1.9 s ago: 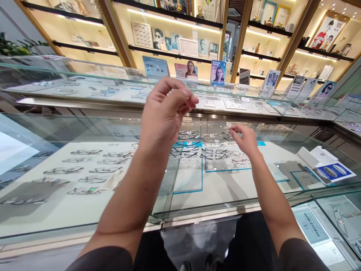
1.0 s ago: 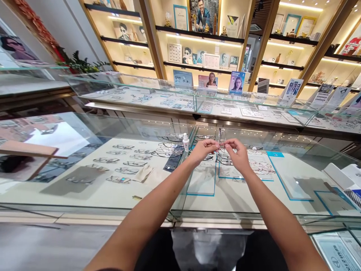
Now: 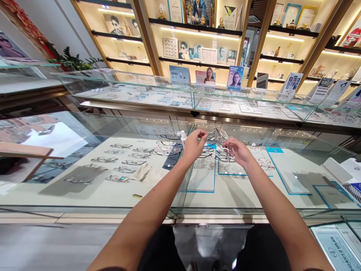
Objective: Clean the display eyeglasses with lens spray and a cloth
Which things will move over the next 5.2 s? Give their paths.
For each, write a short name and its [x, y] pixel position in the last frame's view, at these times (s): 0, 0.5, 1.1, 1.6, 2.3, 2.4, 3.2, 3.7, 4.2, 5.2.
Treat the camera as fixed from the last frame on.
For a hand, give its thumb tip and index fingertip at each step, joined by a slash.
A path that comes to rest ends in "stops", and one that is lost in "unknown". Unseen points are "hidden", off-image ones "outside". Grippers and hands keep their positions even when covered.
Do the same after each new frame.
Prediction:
thin metal-framed eyeglasses: [222, 139] [222, 139] [221, 140] [223, 139] [240, 130] [242, 128] [242, 128] [237, 128] [236, 129] [219, 140]
small white spray bottle: [183, 138] [183, 138] [183, 138] [183, 138] [183, 138] [183, 138] [181, 131] [203, 140] [210, 142] [207, 143]
left hand: [206, 135]/[206, 136] [211, 138]/[212, 129] [215, 142]/[215, 127] [217, 145]/[220, 140] [215, 140]/[214, 132] [205, 135]/[201, 124] [184, 134]/[182, 128] [209, 138]/[203, 130] [211, 137]/[215, 127] [213, 137]/[208, 147]
right hand: [227, 141]/[229, 144] [227, 138]/[228, 142] [224, 141]/[226, 144] [228, 138]/[228, 141] [240, 132]/[241, 134] [243, 130]/[244, 132] [243, 132]/[242, 132] [237, 134]/[237, 134] [237, 135]/[236, 135] [219, 145]/[219, 148]

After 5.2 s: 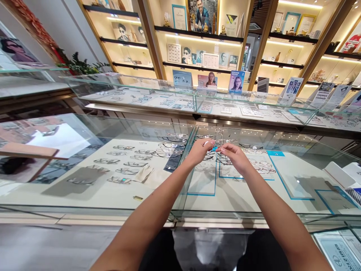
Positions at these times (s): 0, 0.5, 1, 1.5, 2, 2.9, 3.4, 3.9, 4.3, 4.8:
thin metal-framed eyeglasses: [220, 143] [225, 141] [229, 138] [231, 136] [247, 130] [241, 132] [236, 133] [231, 138] stops
small white spray bottle: [209, 145] [215, 151] [188, 132] [187, 137] [186, 140] stops
beige cleaning cloth: [146, 175] [146, 175] [146, 175] [146, 175] [146, 175] [171, 153] [222, 148] [226, 151] [228, 154] [228, 154]
left hand: [215, 139]/[209, 149] [223, 150]/[213, 154] [191, 136]/[190, 134] [190, 141]/[187, 139] [171, 133]/[166, 122] [172, 138]/[171, 141] [222, 134]/[220, 139] [229, 147]/[224, 148] [234, 156]/[231, 157] [232, 151]/[232, 155]
right hand: [220, 148]/[220, 151] [227, 143]/[226, 145] [231, 141]/[231, 143] [233, 139]/[234, 141] [249, 130]/[249, 131] [243, 133]/[243, 133] [239, 137]/[237, 139] [230, 141]/[230, 144] [232, 141]/[232, 145] [234, 141]/[233, 143]

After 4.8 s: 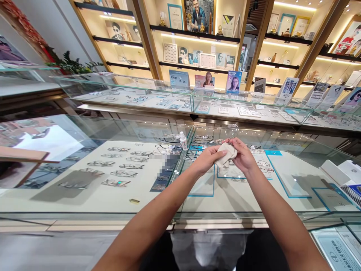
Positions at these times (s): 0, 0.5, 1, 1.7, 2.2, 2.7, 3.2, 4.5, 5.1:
thin metal-framed eyeglasses: [230, 138] [229, 137] [226, 141] [225, 141] [226, 140] [224, 144] [220, 147] [223, 153] [223, 151]
beige cleaning cloth: [226, 154] [225, 154] [223, 154] [222, 153] [224, 155] [220, 149] [213, 140] [215, 148] [216, 147]
left hand: [230, 151]/[230, 155] [232, 154]/[228, 157] [230, 151]/[228, 150] [230, 151]/[227, 150] [231, 154]/[227, 154] [217, 137]/[217, 151] [208, 131]/[216, 141] [226, 151]/[221, 147] [225, 150]/[222, 143]
right hand: [231, 141]/[231, 143] [230, 143]/[230, 145] [225, 144]/[226, 146] [226, 144]/[225, 144] [227, 142]/[226, 142] [227, 143]/[225, 142] [220, 149]/[222, 152] [222, 154]/[220, 156] [223, 152]/[221, 153]

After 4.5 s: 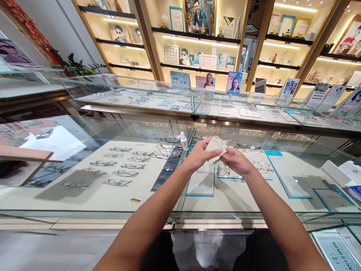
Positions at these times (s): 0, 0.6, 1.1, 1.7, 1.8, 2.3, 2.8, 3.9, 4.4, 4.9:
thin metal-framed eyeglasses: [223, 153] [223, 151] [220, 153] [221, 148] [225, 146] [223, 147] [224, 149] [232, 98] [231, 95] [232, 95]
beige cleaning cloth: [215, 148] [216, 148] [215, 147] [214, 141] [212, 140] [205, 144] [209, 150] [191, 110] [187, 107] [189, 107]
left hand: [226, 151]/[221, 147] [224, 150]/[222, 144] [223, 146]/[220, 146] [212, 134]/[212, 138] [208, 132]/[208, 132] [220, 144]/[213, 137] [228, 154]/[221, 138] [220, 108]/[208, 87] [216, 103]/[201, 85] [217, 102]/[201, 85]
right hand: [222, 154]/[220, 156] [223, 153]/[221, 154] [219, 154]/[218, 155] [225, 148]/[225, 151] [228, 145]/[228, 148] [232, 144]/[234, 150] [236, 146]/[233, 153] [247, 111]/[259, 90] [245, 109]/[255, 89] [247, 107]/[262, 88]

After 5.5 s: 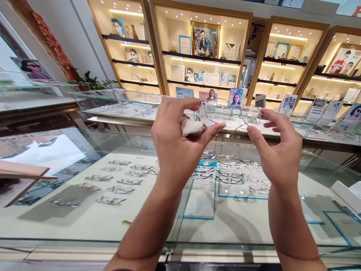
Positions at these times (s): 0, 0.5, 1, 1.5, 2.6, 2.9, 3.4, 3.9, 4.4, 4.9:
beige cleaning cloth: [192, 127] [193, 128] [191, 127] [193, 125] [195, 126] [195, 126] [196, 126] [196, 127] [195, 129] [200, 135]
left hand: [227, 124]/[205, 102] [228, 126]/[206, 102] [224, 123]/[206, 102] [224, 122]/[207, 101] [229, 131]/[206, 97] [230, 129]/[209, 96] [226, 125]/[208, 97] [231, 129]/[207, 100] [234, 135]/[202, 105] [237, 135]/[203, 109]
right hand: [249, 126]/[256, 111] [248, 127]/[256, 113] [249, 127]/[263, 109] [246, 133]/[269, 107] [274, 117]/[270, 114] [275, 117]/[272, 114] [274, 117]/[271, 114] [271, 117]/[267, 113] [270, 116]/[266, 112] [259, 117]/[257, 114]

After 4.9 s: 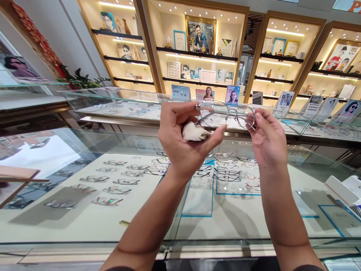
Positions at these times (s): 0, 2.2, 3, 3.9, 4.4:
beige cleaning cloth: [195, 133] [186, 126] [189, 130] [192, 127] [188, 128]
left hand: [232, 132]/[197, 106] [219, 132]/[196, 101] [219, 130]/[185, 100] [221, 128]/[195, 102] [217, 123]/[186, 96]

